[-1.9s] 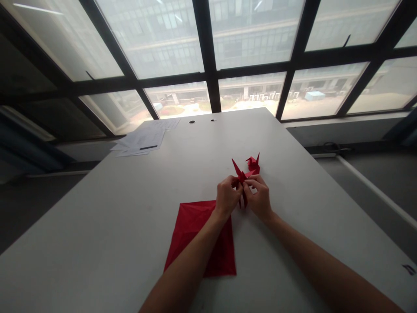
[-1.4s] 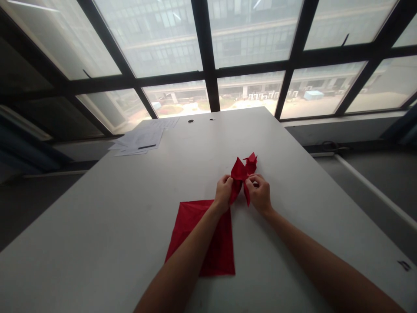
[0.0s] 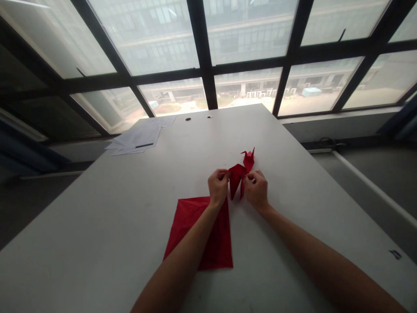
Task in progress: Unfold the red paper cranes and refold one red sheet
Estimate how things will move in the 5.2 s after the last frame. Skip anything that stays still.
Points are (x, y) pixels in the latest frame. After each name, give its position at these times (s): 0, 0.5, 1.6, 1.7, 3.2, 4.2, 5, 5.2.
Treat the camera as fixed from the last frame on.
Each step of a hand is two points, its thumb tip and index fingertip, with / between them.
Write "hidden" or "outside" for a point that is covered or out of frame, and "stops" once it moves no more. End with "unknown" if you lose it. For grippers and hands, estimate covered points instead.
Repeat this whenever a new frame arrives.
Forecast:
red paper crane / creased sheet: (237, 177) (235, 174) (228, 172) (227, 173) (229, 175) (223, 170) (221, 172) (221, 166)
left hand: (231, 172)/(230, 172) (224, 170)/(224, 171) (215, 168)/(211, 169) (216, 169)/(213, 170) (214, 182)/(217, 174) (222, 178)/(223, 174) (203, 166)/(200, 168) (201, 163)/(198, 166)
right hand: (246, 175)/(245, 180) (251, 173)/(246, 172) (239, 176)/(242, 167) (235, 179)/(241, 167) (247, 173)/(245, 176) (233, 183)/(235, 168) (246, 173)/(243, 175) (245, 173)/(242, 175)

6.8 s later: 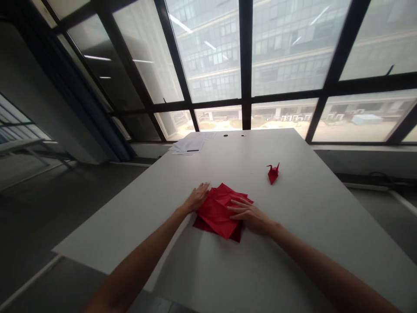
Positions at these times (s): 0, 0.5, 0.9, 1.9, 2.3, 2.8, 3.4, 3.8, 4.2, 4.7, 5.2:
red paper crane / creased sheet: (222, 210) (222, 208) (223, 205) (224, 206) (223, 206) (222, 206) (218, 206) (223, 207) (222, 206) (218, 202) (218, 202)
left hand: (208, 190)/(210, 183) (226, 210)/(229, 197) (224, 211)/(227, 197) (226, 196)/(232, 189) (229, 203)/(228, 190) (210, 189)/(210, 184) (203, 189)/(206, 185) (223, 202)/(226, 191) (222, 201)/(225, 190) (230, 174)/(227, 166) (275, 167)/(271, 165)
right hand: (242, 217)/(227, 218) (244, 211)/(229, 214) (221, 212)/(225, 197) (227, 210)/(236, 194) (232, 215)/(241, 197) (238, 201)/(241, 189) (225, 210)/(229, 195) (226, 202)/(233, 189) (221, 211)/(225, 196) (235, 200)/(236, 190) (277, 164)/(278, 165)

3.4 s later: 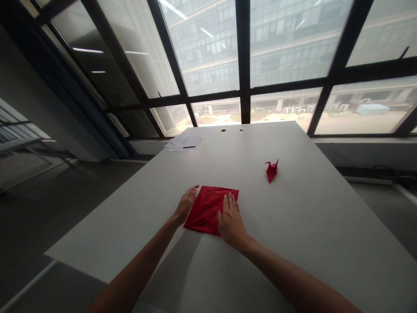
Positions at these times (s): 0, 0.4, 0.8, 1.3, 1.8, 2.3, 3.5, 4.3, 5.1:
red paper crane / creased sheet: (271, 172) (271, 172) (271, 172) (271, 172) (271, 170) (258, 163) (273, 168) (266, 170) (269, 167)
left hand: (197, 190)/(201, 185) (219, 201)/(222, 190) (218, 200)/(222, 190) (226, 172)/(223, 164) (274, 164)/(270, 163) (253, 159)/(254, 162) (263, 167)/(262, 166) (265, 166)/(263, 167) (266, 167)/(264, 162)
right hand: (221, 211)/(225, 195) (222, 202)/(230, 188) (216, 212)/(221, 196) (230, 200)/(232, 189) (276, 161)/(277, 162) (274, 163)/(274, 165) (276, 163)/(276, 165) (273, 167)/(272, 163) (271, 164)/(271, 165)

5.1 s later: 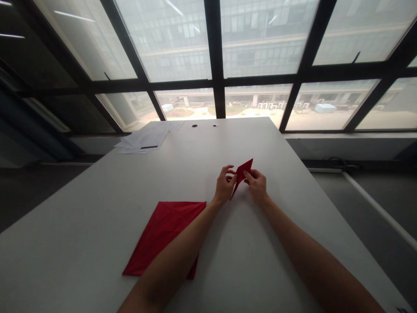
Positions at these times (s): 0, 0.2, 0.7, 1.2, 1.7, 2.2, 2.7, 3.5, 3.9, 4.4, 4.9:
red paper crane / creased sheet: (242, 172) (245, 171) (240, 175) (241, 178) (238, 179) (239, 175) (237, 173) (244, 183) (246, 180) (239, 170) (246, 166)
left hand: (239, 174)/(237, 167) (243, 177)/(240, 174) (236, 173)/(235, 170) (234, 173)/(234, 175) (230, 174)/(229, 176) (230, 175)/(229, 173) (230, 175)/(230, 170) (233, 178)/(237, 173) (238, 178)/(240, 177) (235, 175)/(234, 176) (232, 170)/(227, 165)
right hand: (245, 170)/(245, 170) (246, 170)/(246, 171) (245, 170)/(246, 172) (246, 170)/(246, 171) (239, 177)/(243, 177) (244, 172)/(243, 175) (244, 172)/(244, 174) (254, 177)/(253, 180) (257, 175)/(255, 178) (253, 172)/(252, 173) (250, 170)/(251, 170)

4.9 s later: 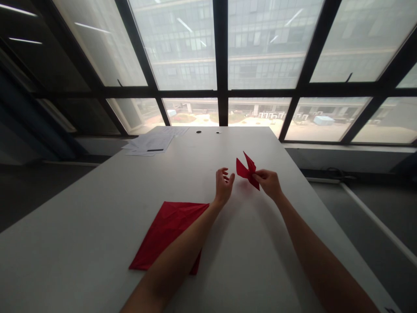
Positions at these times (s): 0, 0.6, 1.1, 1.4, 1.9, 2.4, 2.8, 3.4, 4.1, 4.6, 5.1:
red paper crane / creased sheet: (248, 171) (242, 178) (242, 174) (242, 172) (240, 174) (244, 173) (242, 173) (240, 168) (243, 168) (238, 168) (244, 167)
left hand: (235, 174)/(230, 170) (237, 177)/(238, 178) (235, 176)/(234, 177) (235, 177)/(234, 179) (235, 176)/(234, 177) (238, 176)/(239, 181) (234, 174)/(235, 182) (225, 171)/(228, 176) (231, 173)/(234, 179) (223, 171)/(225, 173) (228, 171)/(228, 170)
right hand: (252, 175)/(252, 175) (242, 179)/(244, 183) (245, 178)/(244, 181) (244, 180)/(242, 182) (248, 179)/(245, 180) (246, 177)/(246, 180) (243, 181)/(245, 180) (252, 172)/(253, 175) (246, 176)/(246, 180) (249, 180)/(251, 182) (258, 169)/(256, 172)

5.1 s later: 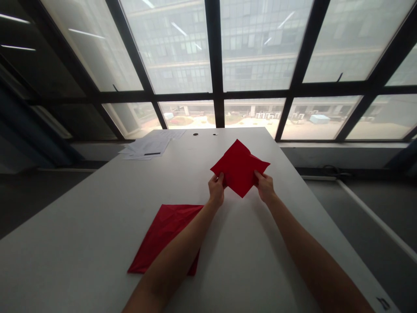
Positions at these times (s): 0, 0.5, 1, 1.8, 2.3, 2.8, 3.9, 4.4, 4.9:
red paper crane / creased sheet: (168, 235) (168, 235) (168, 235) (174, 238) (148, 278) (145, 272) stops
red paper crane / creased sheet: (239, 168) (244, 192) (245, 223) (244, 223) (243, 227) (244, 226) (245, 224) (247, 225) (243, 226)
left hand: (224, 173)/(224, 172) (199, 172)/(194, 161) (248, 230)/(252, 212) (225, 193)/(225, 186) (207, 206)/(205, 196) (240, 224)/(245, 205) (240, 222)/(242, 206) (241, 225)/(243, 206) (231, 211)/(229, 197)
right hand: (253, 169)/(251, 172) (257, 210)/(240, 201) (251, 215)/(248, 201) (247, 220)/(255, 203) (246, 223)/(252, 205) (235, 211)/(236, 198) (242, 217)/(243, 202) (266, 221)/(266, 203) (247, 219)/(246, 203)

